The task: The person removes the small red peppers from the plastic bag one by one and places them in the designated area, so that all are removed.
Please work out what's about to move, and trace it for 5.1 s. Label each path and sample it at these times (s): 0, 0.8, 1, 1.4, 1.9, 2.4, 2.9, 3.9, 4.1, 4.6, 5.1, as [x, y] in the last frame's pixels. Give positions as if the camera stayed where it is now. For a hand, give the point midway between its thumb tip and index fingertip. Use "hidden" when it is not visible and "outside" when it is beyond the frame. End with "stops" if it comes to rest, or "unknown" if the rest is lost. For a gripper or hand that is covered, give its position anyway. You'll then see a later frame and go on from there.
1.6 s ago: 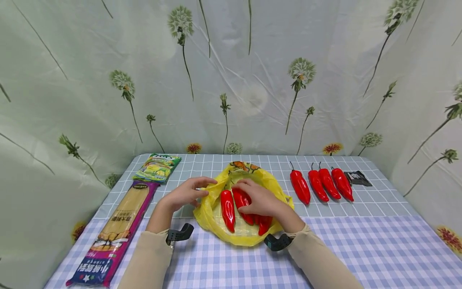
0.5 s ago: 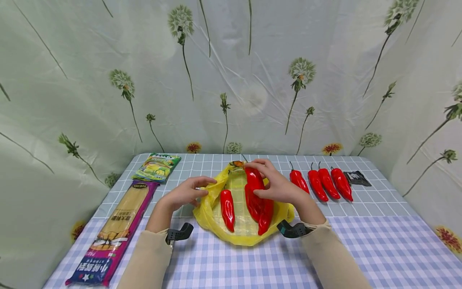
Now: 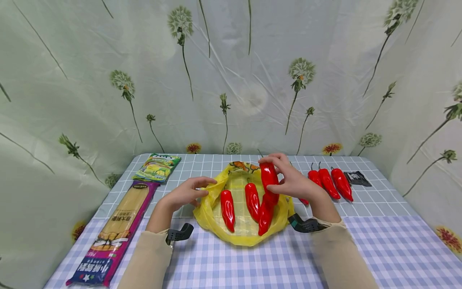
red pepper: [270, 181] [288, 185] [295, 192] [303, 195] [309, 207] [312, 216] [315, 221] [311, 218] stops
right hand: [261, 176] [280, 176] [285, 183] [293, 182] [299, 190] [297, 198] [299, 200] [280, 181] [274, 180] [256, 182] [248, 187]

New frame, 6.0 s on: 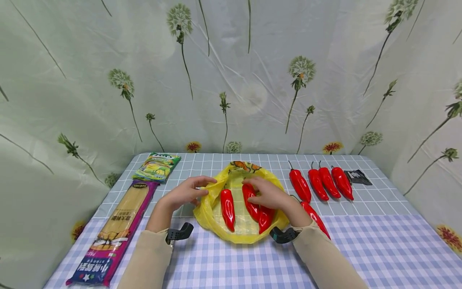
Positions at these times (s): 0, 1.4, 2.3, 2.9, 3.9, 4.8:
red pepper: [251, 202] [246, 194] [256, 179] [274, 185] [301, 191] [326, 201]
right hand: [243, 193] [242, 187] [256, 170] [275, 175] [302, 176] [317, 187]

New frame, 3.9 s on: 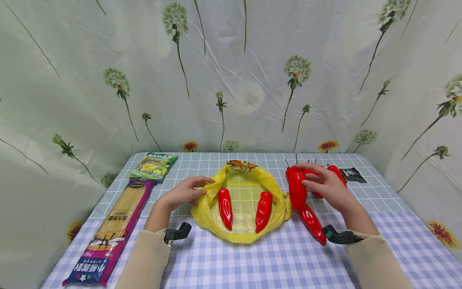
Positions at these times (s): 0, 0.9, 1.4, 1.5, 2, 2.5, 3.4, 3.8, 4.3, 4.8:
red pepper: [297, 189] [321, 199] [324, 211] [323, 213] [324, 218] stops
right hand: [298, 174] [312, 185] [314, 196] [314, 198] [314, 202] [314, 193] [287, 184] [266, 190] [259, 196] [253, 200]

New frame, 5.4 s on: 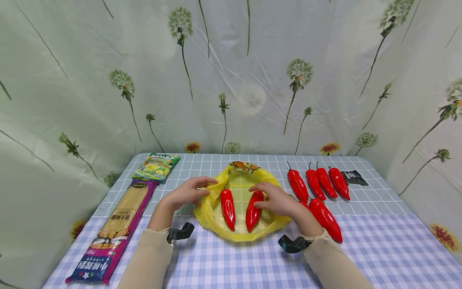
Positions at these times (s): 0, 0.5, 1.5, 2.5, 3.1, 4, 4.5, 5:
red pepper: [254, 210] [255, 213] [254, 214] [254, 202] [266, 188] [306, 182] [327, 188] [336, 197]
right hand: [250, 200] [250, 201] [248, 202] [249, 191] [262, 176] [300, 168] [317, 174] [325, 184]

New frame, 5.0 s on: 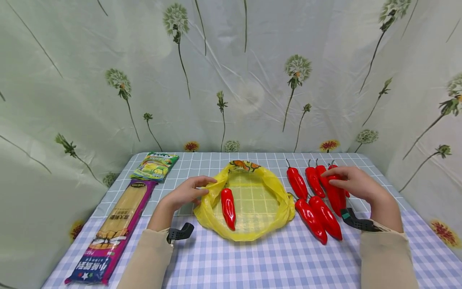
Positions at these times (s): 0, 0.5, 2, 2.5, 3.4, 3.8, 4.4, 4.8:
red pepper: [336, 194] [335, 203] [340, 220] stops
right hand: [324, 181] [326, 189] [330, 200] [325, 192] [305, 174] [297, 170] [281, 171] [270, 174]

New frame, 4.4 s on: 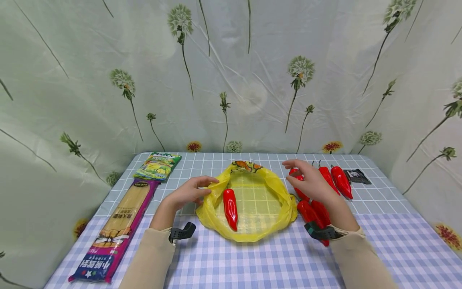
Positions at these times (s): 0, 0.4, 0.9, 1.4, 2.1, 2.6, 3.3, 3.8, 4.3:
red pepper: [230, 208] [230, 208] [230, 208] [230, 208] [230, 208] [231, 208] [235, 208] [242, 208] [251, 202]
right hand: [284, 172] [273, 175] [259, 181] [242, 191] [227, 197] [224, 199] [226, 202] [230, 205] [239, 192]

